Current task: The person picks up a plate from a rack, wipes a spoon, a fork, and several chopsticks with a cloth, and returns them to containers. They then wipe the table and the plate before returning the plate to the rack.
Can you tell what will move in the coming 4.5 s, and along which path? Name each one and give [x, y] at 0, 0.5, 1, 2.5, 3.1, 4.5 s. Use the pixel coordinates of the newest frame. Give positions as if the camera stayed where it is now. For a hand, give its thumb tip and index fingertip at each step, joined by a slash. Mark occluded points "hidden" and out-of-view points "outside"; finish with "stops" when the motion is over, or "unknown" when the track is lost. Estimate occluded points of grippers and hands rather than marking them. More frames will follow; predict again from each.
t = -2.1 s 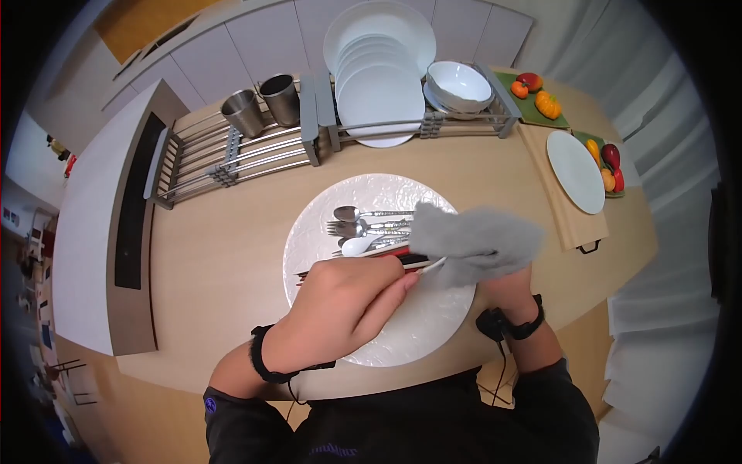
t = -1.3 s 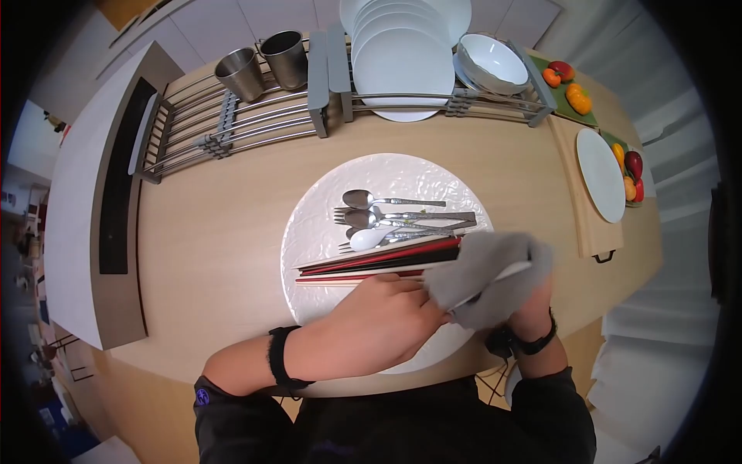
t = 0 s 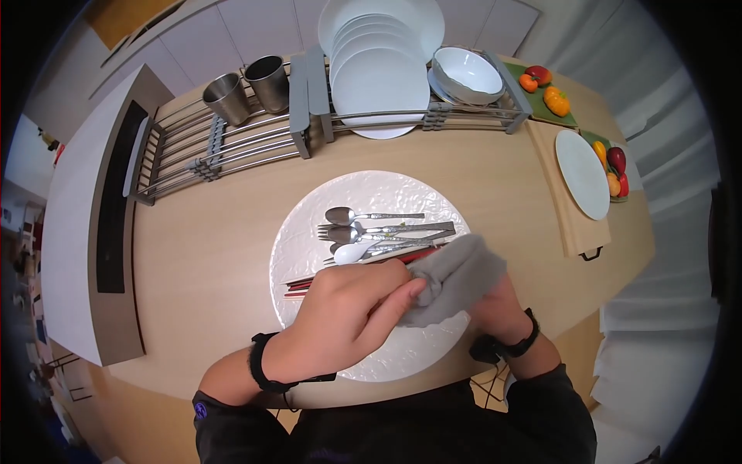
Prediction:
grey cloth: [456, 278] [474, 260] [486, 260] [469, 277] [466, 276] [553, 204]
white soup spoon: [457, 278] [455, 265] [479, 271] [487, 254] [487, 251] [212, 119]
left hand: [413, 291]/[407, 296] [387, 288]/[387, 284] [436, 310]/[420, 310] [441, 291]/[428, 326] [432, 284]/[427, 310] [189, 135]/[197, 165]
right hand: [446, 288]/[437, 259] [497, 249]/[475, 220] [489, 263]/[490, 236] [442, 291]/[446, 270] [444, 283]/[448, 268] [592, 221]/[573, 185]

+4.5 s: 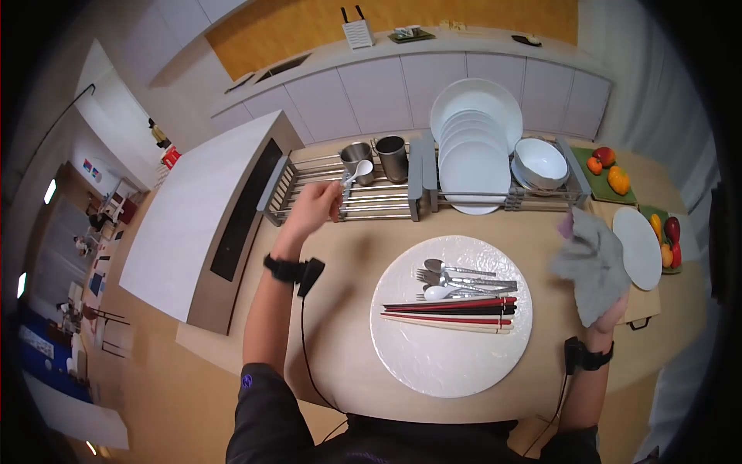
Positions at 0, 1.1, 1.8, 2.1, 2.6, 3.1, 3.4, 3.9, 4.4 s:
grey cloth: [591, 264] [590, 275] [569, 285] [568, 285] [555, 295] [548, 299] [548, 303] stops
metal spoon: [457, 268] [457, 268] [472, 270] [481, 251] [490, 246] [520, 281] [524, 292] stops
left hand: [339, 181]/[339, 204] [392, 172]/[388, 179] [470, 271]/[478, 265] [475, 257]/[477, 250] [470, 241]/[466, 232] [496, 291]/[497, 286] [500, 305]/[500, 306] [507, 317]/[500, 319] [501, 323]/[495, 324]
right hand: [623, 277]/[608, 247] [577, 260]/[576, 243] [555, 278]/[559, 259] [562, 278]/[561, 263] [528, 281]/[524, 266] [552, 287]/[546, 280] [535, 297]/[547, 282] [551, 292]/[549, 278] [543, 292]/[546, 278]

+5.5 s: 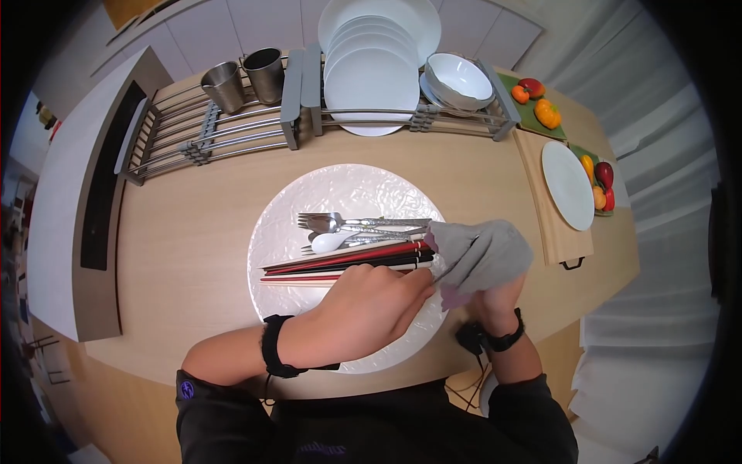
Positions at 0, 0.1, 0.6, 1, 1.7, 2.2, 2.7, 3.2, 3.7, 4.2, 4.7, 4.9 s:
grey cloth: [478, 258] [478, 256] [478, 259] [474, 251] [516, 218] [466, 269] [469, 263] [474, 259] [480, 263] [458, 284] [510, 238] [506, 237]
metal spoon: [448, 268] [452, 265] hidden hidden [445, 249] [468, 251] [470, 240] [478, 244] [480, 251] [472, 254] [462, 249] [464, 249]
left hand: [426, 295]/[414, 291] [429, 291]/[418, 290] [418, 287]/[410, 283] [419, 276]/[409, 272] [418, 282]/[404, 280] [433, 275]/[423, 284] [430, 280]/[422, 287] [427, 273]/[422, 276] [422, 282]/[424, 280] [424, 291]/[426, 292] [429, 285]/[423, 290] [428, 287]/[426, 291]
right hand: [483, 246]/[482, 236] [490, 245]/[484, 234] [469, 249]/[473, 235] [476, 246]/[471, 234] [530, 218]/[523, 203] [478, 257]/[464, 236] [480, 247]/[466, 236] [494, 254]/[480, 231] [472, 262]/[464, 242] [432, 295]/[440, 273] [514, 232]/[511, 212] [499, 236]/[508, 219]

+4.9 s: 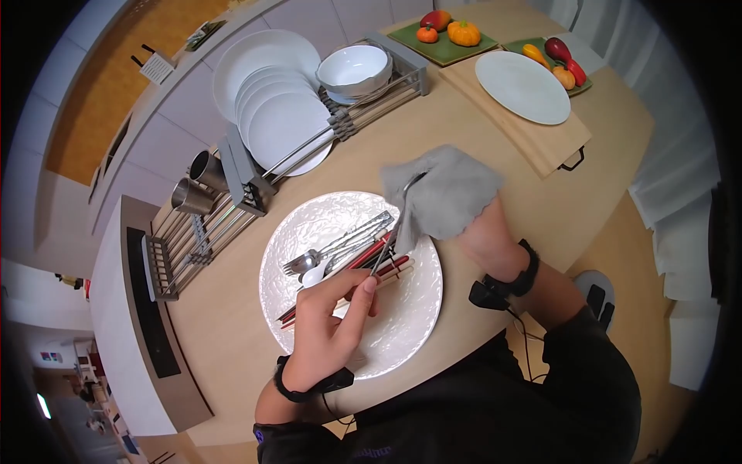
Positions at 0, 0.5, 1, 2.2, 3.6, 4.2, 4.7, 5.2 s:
grey cloth: [443, 191] [435, 202] [437, 209] [439, 215] [470, 151] [468, 165] [461, 173] [457, 178]
metal spoon: [393, 232] [387, 231] [398, 245] [383, 263] [169, 211] stops
left hand: [370, 284]/[377, 286] [360, 279]/[364, 288] [379, 289]/[377, 293] [368, 296]/[363, 300] [156, 209]/[167, 220] [155, 203]/[155, 214] [319, 258]/[321, 251] [334, 254]/[333, 248]
right hand: [435, 195]/[435, 173] [432, 204]/[430, 177] [448, 190]/[431, 175] [430, 215]/[427, 191] [507, 152]/[478, 133] [488, 160]/[472, 141] [480, 156]/[456, 143] [470, 160]/[449, 151]

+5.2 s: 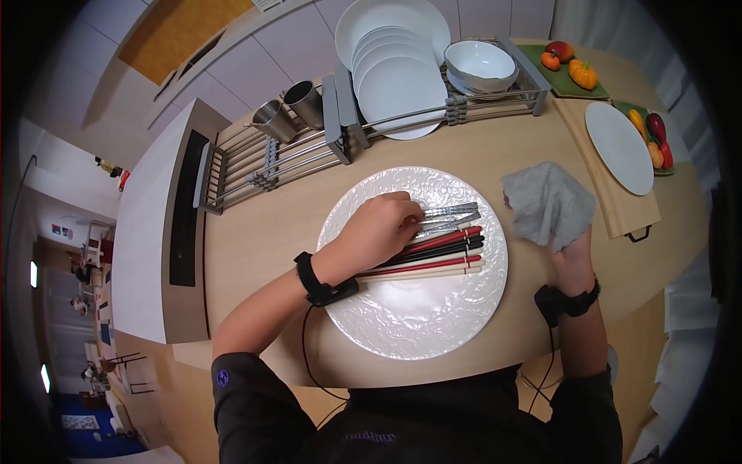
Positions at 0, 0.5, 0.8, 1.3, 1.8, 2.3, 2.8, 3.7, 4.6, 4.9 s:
grey cloth: [548, 204] [547, 205] [548, 205] [488, 242] [496, 250] [508, 247] [506, 212] [470, 227] [497, 191] [520, 150]
metal spoon: [429, 215] [424, 213] [405, 207] [422, 215] [459, 229] [453, 240] [391, 232] [406, 189] [401, 184] [401, 196]
left hand: [416, 227]/[418, 221] [411, 226]/[411, 219] [403, 212]/[405, 204] [405, 251]/[411, 256] [441, 279]/[458, 256] [447, 273]/[443, 288] [405, 250]/[405, 257] [414, 238]/[411, 255] [409, 252]/[402, 263] [412, 259]/[402, 272]
right hand: [565, 193]/[549, 177] [562, 193]/[547, 177] [564, 195]/[550, 178] [503, 261]/[486, 227] [481, 271]/[470, 253] [481, 252]/[476, 237] [508, 204]/[505, 159] [441, 232]/[444, 184] [494, 191]/[489, 144] [500, 168]/[496, 126]

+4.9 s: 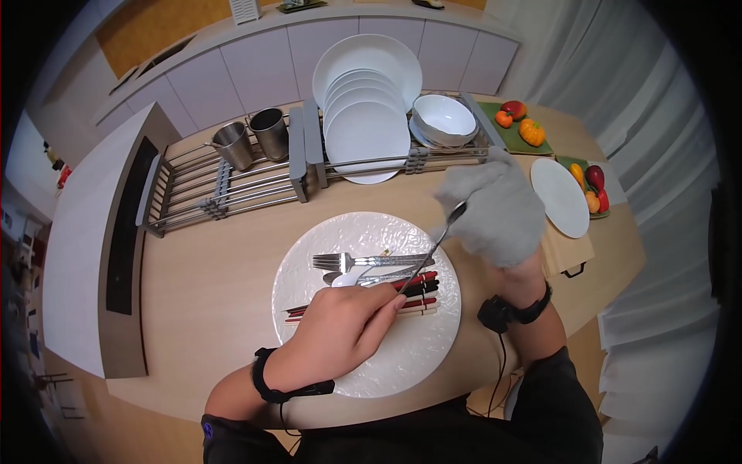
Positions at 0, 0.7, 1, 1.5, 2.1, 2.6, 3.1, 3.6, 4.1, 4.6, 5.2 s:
grey cloth: [494, 209] [459, 229] [448, 217] [475, 219] [469, 227] [460, 224] [476, 194] [495, 240] [499, 242] [494, 240] [499, 236]
metal spoon: [430, 251] [413, 249] [398, 237] [420, 250] [420, 248] [416, 253] [361, 219] [194, 171] [210, 145] [214, 143] hidden
left hand: [399, 303]/[385, 315] [391, 288]/[380, 310] [383, 281]/[370, 309] [398, 294]/[384, 307] [394, 292]/[383, 303] [398, 292]/[384, 307] [343, 253]/[334, 281] [186, 169]/[193, 188] [199, 131]/[202, 146] [209, 135]/[209, 152] [392, 266]/[388, 260]
right hand: [477, 224]/[473, 186] [467, 210]/[456, 193] [468, 204]/[440, 183] [462, 225]/[471, 187] [480, 230]/[476, 194] [467, 216]/[456, 198] [497, 193]/[486, 176] [523, 220]/[497, 211] stops

